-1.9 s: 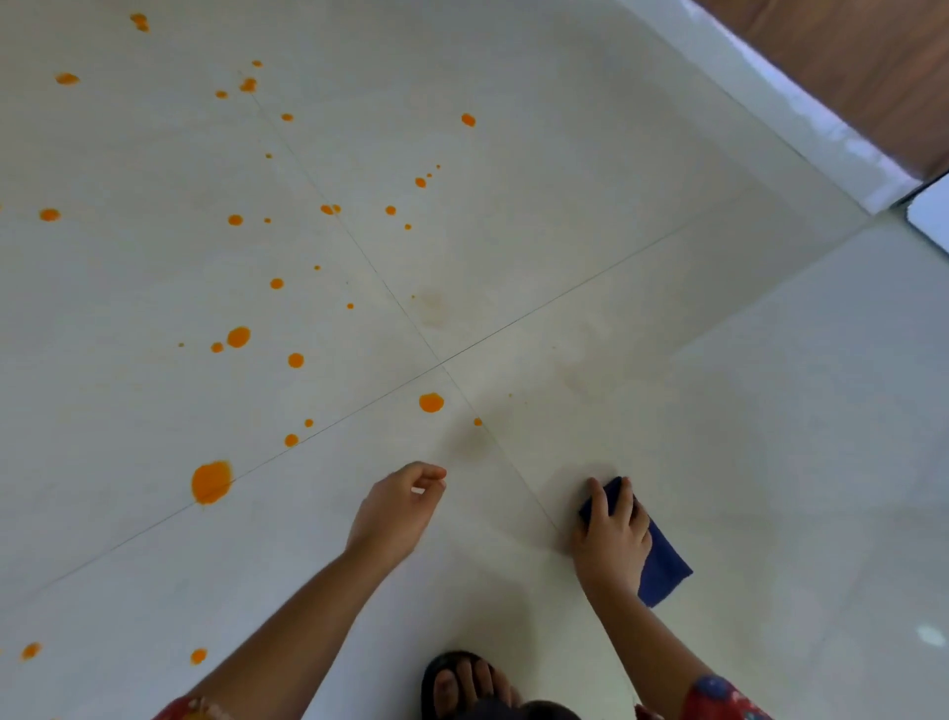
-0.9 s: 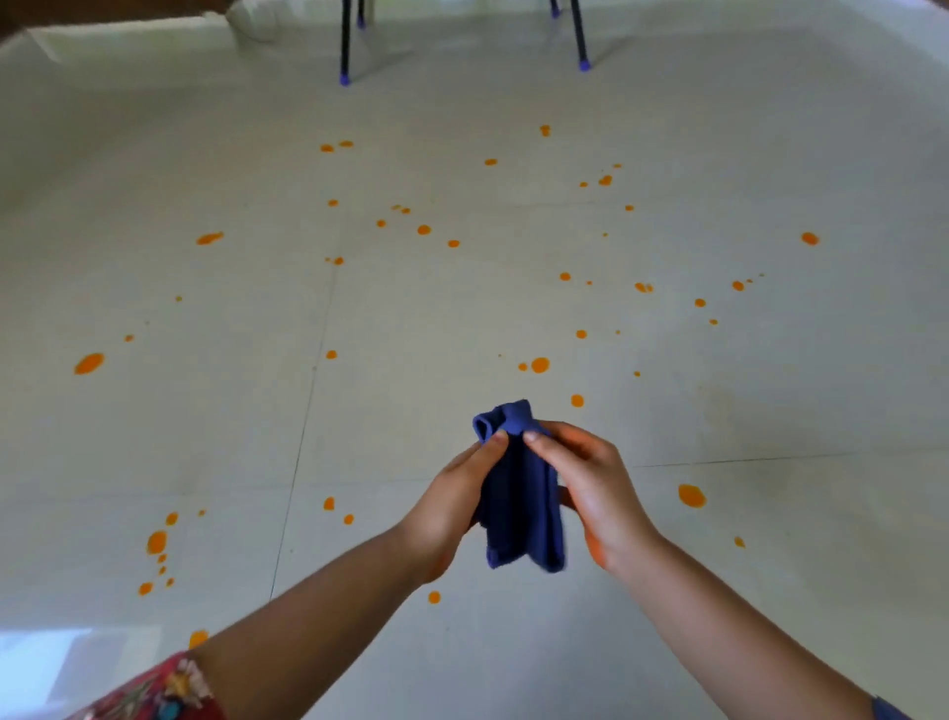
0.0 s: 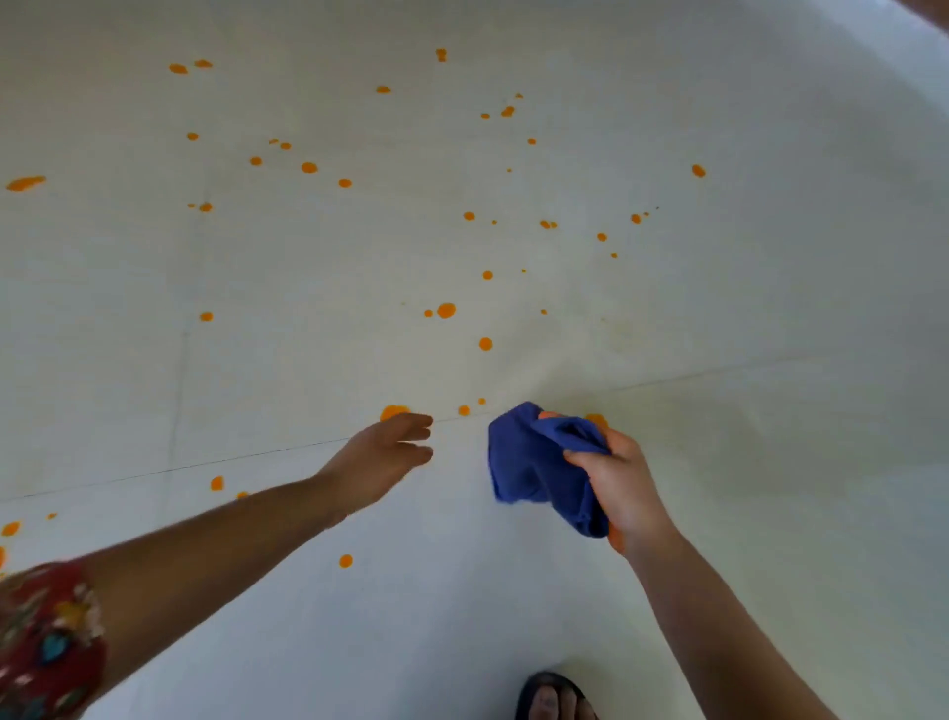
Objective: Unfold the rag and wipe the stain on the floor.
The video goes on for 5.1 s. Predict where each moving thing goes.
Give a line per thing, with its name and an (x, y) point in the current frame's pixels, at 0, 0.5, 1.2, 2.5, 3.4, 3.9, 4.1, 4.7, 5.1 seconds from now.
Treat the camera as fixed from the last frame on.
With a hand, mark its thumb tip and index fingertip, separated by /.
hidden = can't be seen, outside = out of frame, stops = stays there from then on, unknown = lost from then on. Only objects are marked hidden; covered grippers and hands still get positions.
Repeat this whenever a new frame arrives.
blue rag: (544, 462) (656, 522) (675, 511) (641, 419) (606, 480) (649, 515) (686, 464) (708, 470) (653, 395)
left hand: (435, 448)/(434, 419) (540, 494)/(541, 434) (547, 510)/(542, 435) (548, 522)/(542, 451) (536, 508)/(531, 449) (529, 485)/(527, 421) (555, 489)/(554, 419) stops
right hand: (559, 446)/(541, 423) (616, 517)/(628, 495) (648, 495)/(653, 463) (614, 412)/(613, 387) (577, 478)/(567, 442) (616, 518)/(606, 473) (660, 447)/(672, 420) (677, 456)/(677, 423) (626, 388)/(627, 361)

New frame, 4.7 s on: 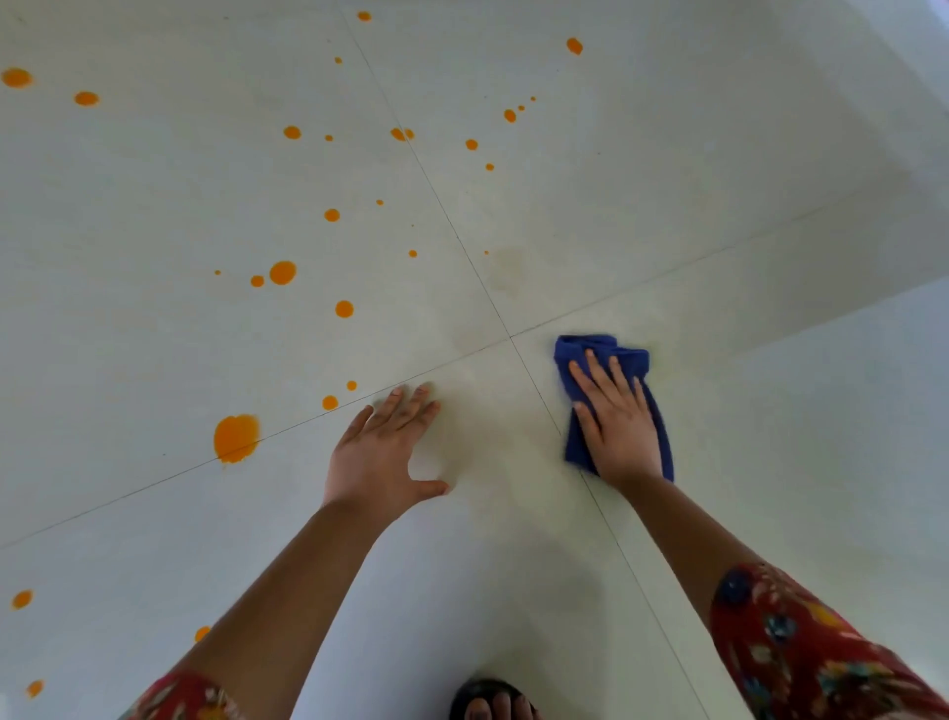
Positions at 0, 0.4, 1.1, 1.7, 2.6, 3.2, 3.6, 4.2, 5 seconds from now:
blue rag: (612, 408) (548, 334) (666, 279) (573, 268) (423, 382) (377, 509) (356, 582) (219, 611) (132, 601)
left hand: (451, 471)/(436, 385) (453, 476)/(437, 390) (441, 404)/(415, 322) (441, 402)/(415, 321) (258, 575)/(255, 503) (240, 568)/(242, 485) (165, 680)/(155, 581) outside outside
right hand: (580, 400)/(577, 361) (517, 332)/(515, 299) (643, 262)/(664, 244) (546, 258)/(553, 231) (386, 379)/(391, 345) (342, 534)/(313, 489) (333, 619)/(282, 587) (187, 658)/(136, 626) (89, 654)/(49, 618)

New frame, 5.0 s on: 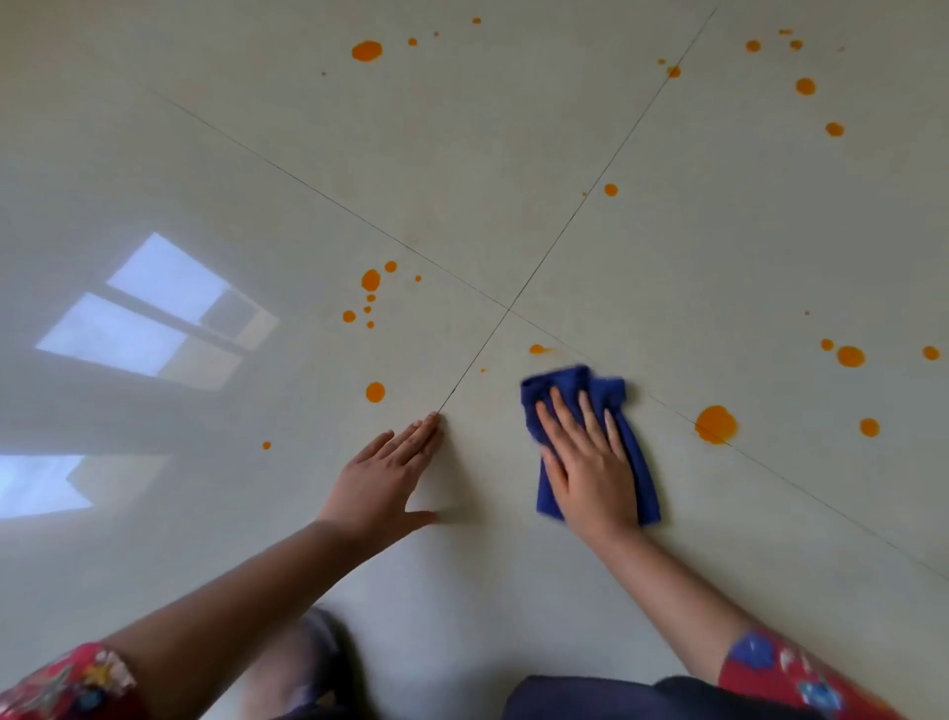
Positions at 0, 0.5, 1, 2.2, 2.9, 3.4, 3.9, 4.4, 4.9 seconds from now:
blue rag: (587, 444) (557, 487) (530, 453) (335, 503) (335, 378) (379, 332) (382, 280) (389, 230) (370, 239)
left hand: (439, 525)/(434, 429) (438, 532)/(439, 435) (438, 537)/(439, 438) (189, 427)/(189, 393) (190, 430)/(188, 391) (252, 348)/(240, 306) stops
right hand: (545, 441)/(544, 400) (515, 492)/(505, 446) (489, 462)/(478, 417) (312, 540)/(281, 528) (306, 396)/(287, 365) (346, 340)/(340, 305) (346, 278)/(352, 246) (356, 234)/(357, 200) (339, 249)/(339, 222)

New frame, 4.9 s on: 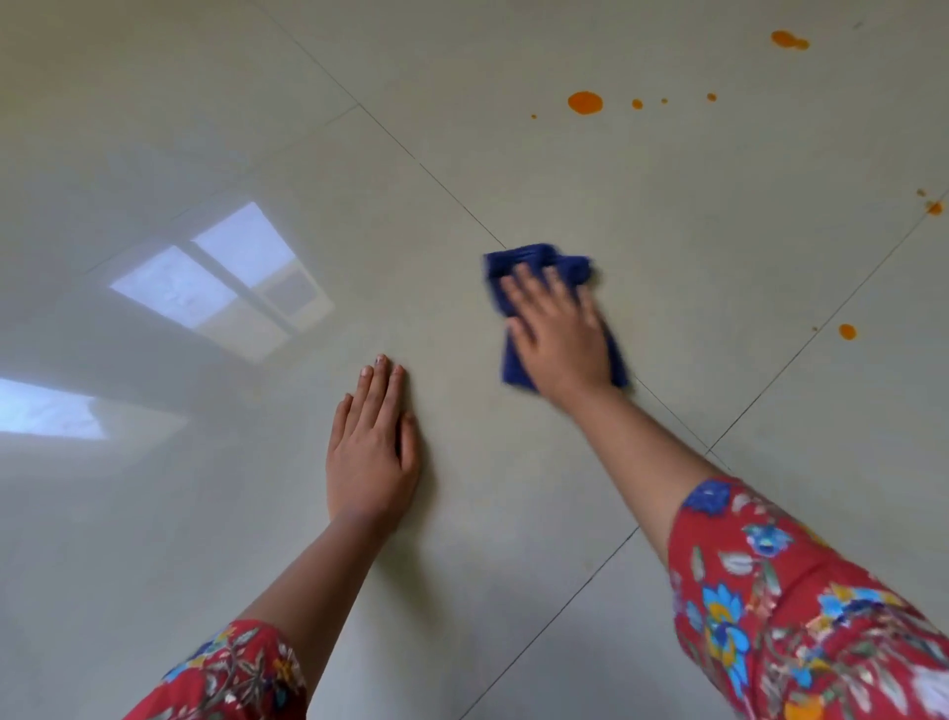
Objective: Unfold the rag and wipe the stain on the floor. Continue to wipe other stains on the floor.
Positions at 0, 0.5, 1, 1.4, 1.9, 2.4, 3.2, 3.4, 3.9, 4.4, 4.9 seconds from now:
blue rag: (553, 318) (542, 391) (646, 347) (619, 414) (541, 422) (560, 484) (702, 474) (660, 495) outside outside outside
left hand: (401, 417)/(393, 365) (402, 415)/(394, 364) (402, 416)/(394, 365) (401, 416)/(393, 364) (418, 418)/(416, 372) (424, 424)/(433, 384) (511, 446)/(522, 407) (558, 431)/(569, 394) (777, 450)/(784, 418) outside (848, 510)/(842, 474)
right hand: (519, 323)/(518, 286) (507, 404)/(488, 362) (608, 344)/(608, 302) (583, 427)/(559, 382) (508, 440)/(483, 396) (515, 493)/(502, 442) (676, 454)/(675, 415) (633, 486)/(614, 445) outside outside outside

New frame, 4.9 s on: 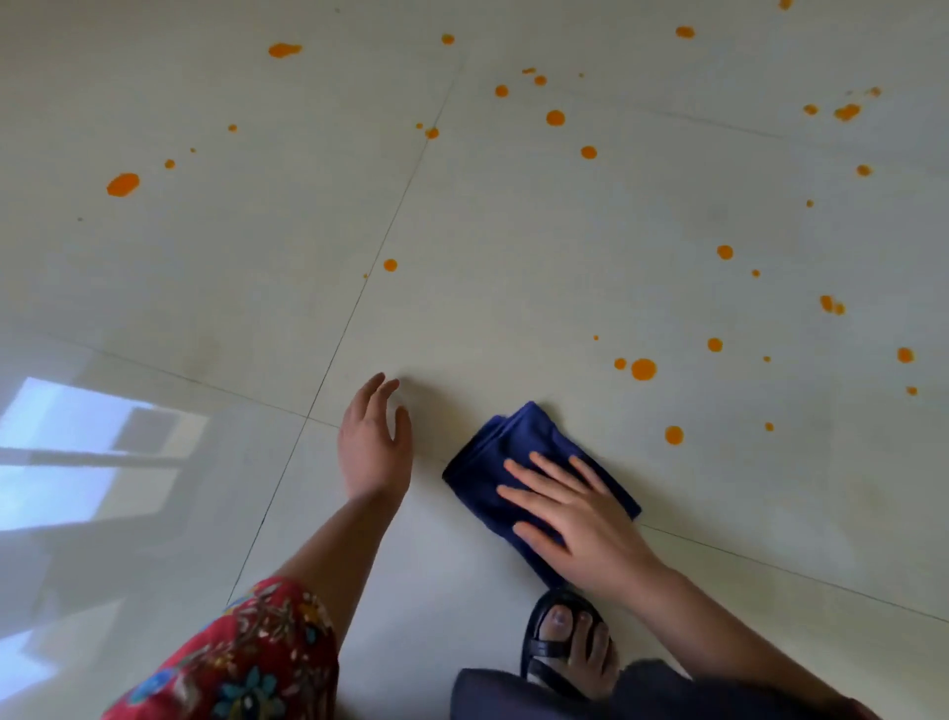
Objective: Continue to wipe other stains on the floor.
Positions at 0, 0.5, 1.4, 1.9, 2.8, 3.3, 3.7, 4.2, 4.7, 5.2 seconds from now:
blue rag: (538, 487) (559, 440) (607, 449) (633, 472) (611, 371) (605, 444) (617, 431) (686, 469) (693, 414) (662, 397)
left hand: (398, 408)/(395, 382) (444, 409)/(445, 367) (499, 396)/(486, 345) (537, 408)/(517, 344) (528, 393)/(520, 343) (515, 381)/(520, 342) (517, 385)/(518, 342) (590, 416)/(587, 353) stops
right hand: (517, 513)/(498, 482) (515, 445)/(507, 402) (567, 459)/(552, 421) (597, 481)/(579, 442) (574, 371)/(564, 341) (570, 458)/(548, 425) (574, 437)/(559, 403) (644, 472)/(634, 431) (656, 411)/(647, 376) (624, 397)/(613, 362)

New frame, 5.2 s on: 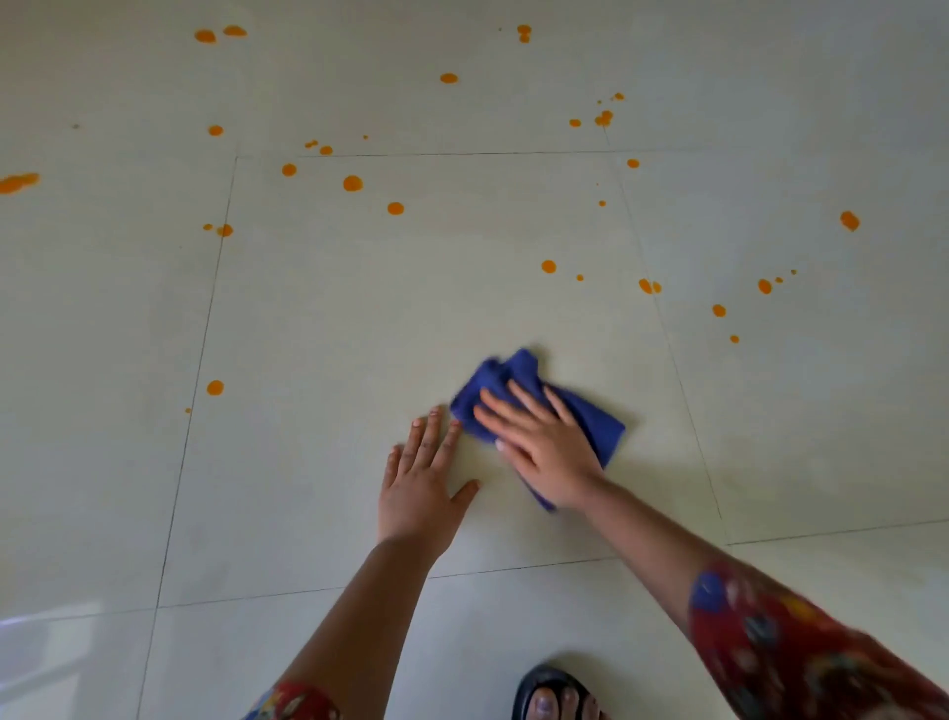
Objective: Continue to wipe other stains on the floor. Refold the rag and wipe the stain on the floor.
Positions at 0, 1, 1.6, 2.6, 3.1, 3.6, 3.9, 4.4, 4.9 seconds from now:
blue rag: (537, 425) (463, 424) (446, 390) (304, 367) (227, 353) outside outside outside outside
left hand: (475, 471)/(453, 409) (336, 454)/(330, 405) (277, 421)/(293, 376) (96, 420)/(115, 386) (63, 427)/(70, 390) outside outside outside outside
right hand: (503, 439)/(482, 407) (436, 461)/(406, 442) (451, 455)/(395, 414) (279, 379)/(266, 347) (197, 375)/(178, 351) (4, 281)/outside outside outside outside

